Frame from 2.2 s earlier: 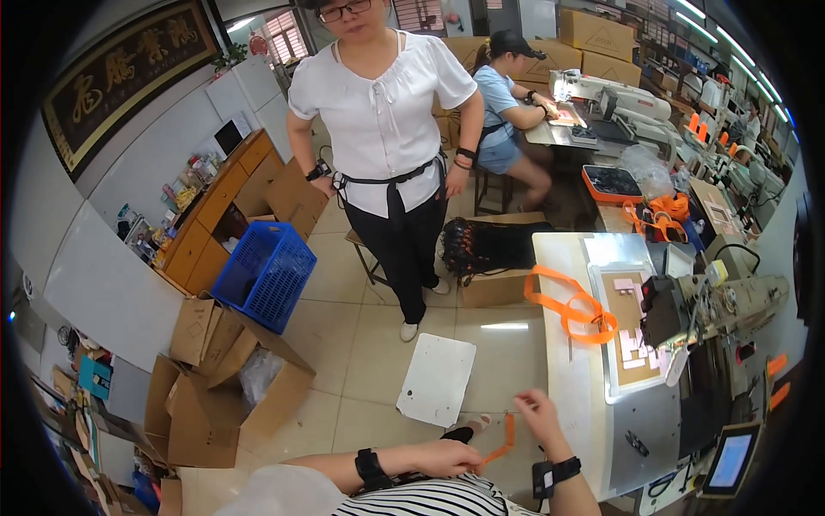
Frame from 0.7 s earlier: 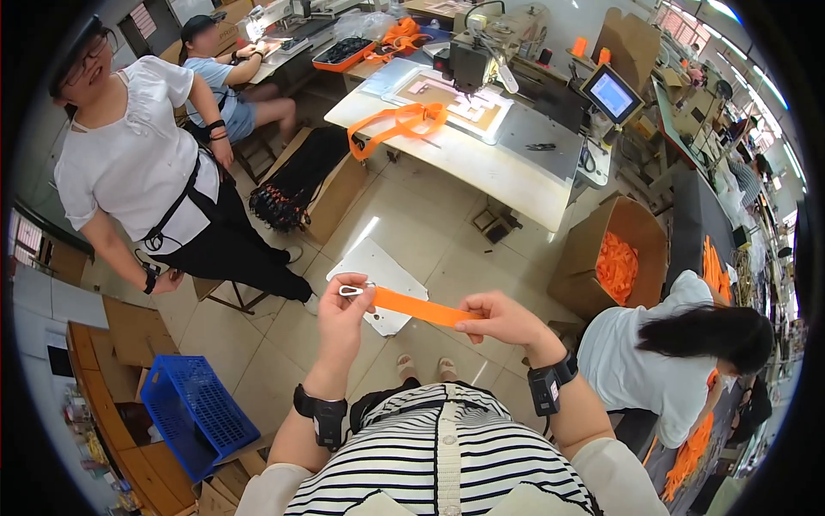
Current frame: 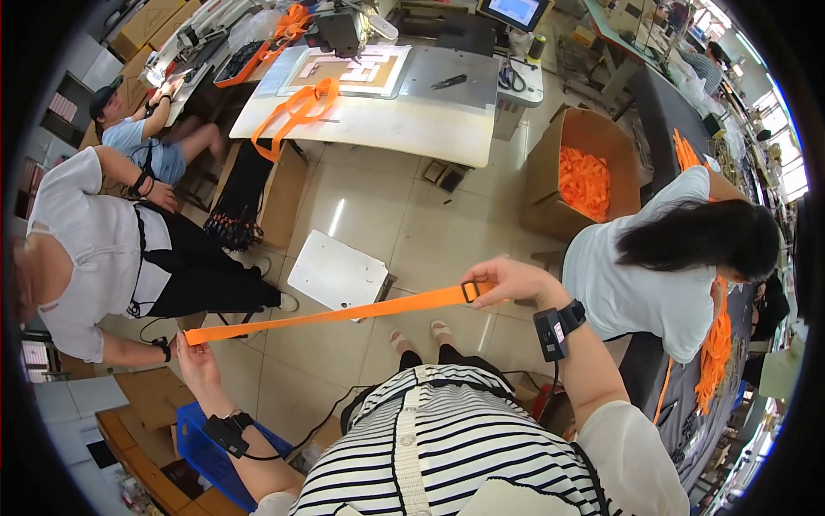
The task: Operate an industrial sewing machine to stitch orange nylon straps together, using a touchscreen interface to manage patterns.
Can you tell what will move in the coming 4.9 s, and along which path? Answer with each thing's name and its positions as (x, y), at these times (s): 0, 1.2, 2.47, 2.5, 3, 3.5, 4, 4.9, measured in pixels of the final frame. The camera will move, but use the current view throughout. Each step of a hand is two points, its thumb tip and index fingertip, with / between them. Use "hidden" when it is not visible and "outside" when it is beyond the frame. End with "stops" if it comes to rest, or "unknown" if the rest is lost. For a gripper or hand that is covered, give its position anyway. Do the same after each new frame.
orange nylon strap with hook and buckle: (338, 315) (330, 330) (341, 333) (341, 330) (322, 310) (326, 261) (388, 239) (281, 351)
left hand: (177, 335)/(180, 330) (215, 370)/(219, 365) (334, 330)/(335, 312) (324, 328)/(327, 313) (295, 327)/(313, 325) (335, 308)/(333, 290) (374, 312)/(376, 295) (306, 321)/(310, 303)
right hand: (472, 306)/(461, 293) (518, 242)/(521, 237) (377, 330)/(367, 314) (382, 330)/(373, 313) (393, 254)/(382, 262) (382, 238)/(375, 256) (547, 134)/(523, 150) (329, 324)/(320, 310)

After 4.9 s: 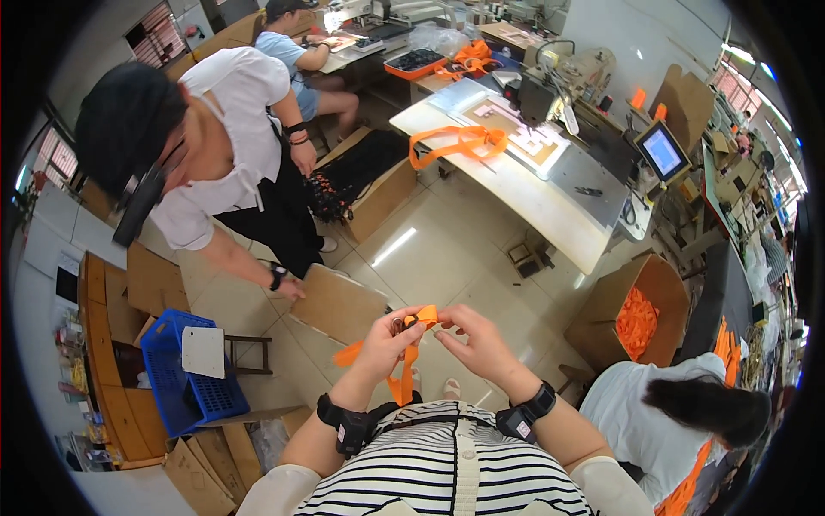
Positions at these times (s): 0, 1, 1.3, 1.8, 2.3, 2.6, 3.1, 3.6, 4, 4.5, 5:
orange nylon strap with hook and buckle: (410, 338) (375, 310) (384, 296) (431, 273) (568, 153) (572, 138) (582, 178) stops
left hand: (421, 324)/(426, 310) (372, 278)/(389, 276) (386, 261)/(394, 283) (446, 244)/(448, 264) (496, 192)/(492, 198) (525, 161)/(527, 166) (536, 189)/(526, 195) (443, 264)/(440, 257) (199, 252)/(194, 250) (362, 181)/(366, 176) (425, 363)/(431, 358)
right hand: (438, 337)/(436, 322) (403, 271)/(408, 258) (412, 274)/(410, 267) (461, 248)/(462, 244) (634, 130)/(627, 132) (627, 114)/(626, 115) (600, 156)/(600, 154) (541, 241)/(540, 219) (547, 231)/(553, 219) (446, 357)/(450, 354) (434, 431)/(436, 429)

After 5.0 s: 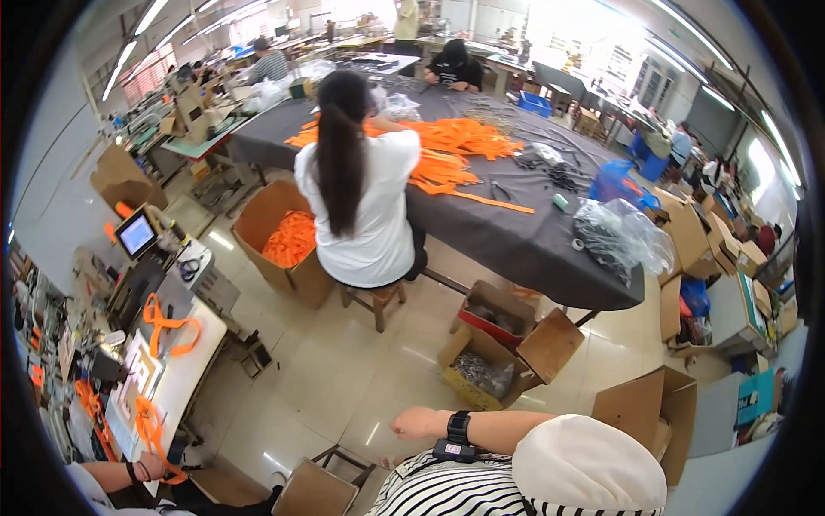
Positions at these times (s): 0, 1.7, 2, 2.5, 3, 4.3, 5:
small white sewing machine lamp: (113, 338) (113, 338) (113, 338) (113, 338) (126, 352) (112, 362) (112, 362)
left hand: (333, 465)/(331, 459) outside outside outside outside (222, 404)/(216, 396) (237, 349)/(228, 344)
right hand: (399, 437)/(399, 434) (459, 373)/(459, 372) (276, 337)/(285, 340) (142, 324)/(145, 328) (130, 351)/(131, 355) (167, 316)/(176, 328) (409, 371)/(417, 368)

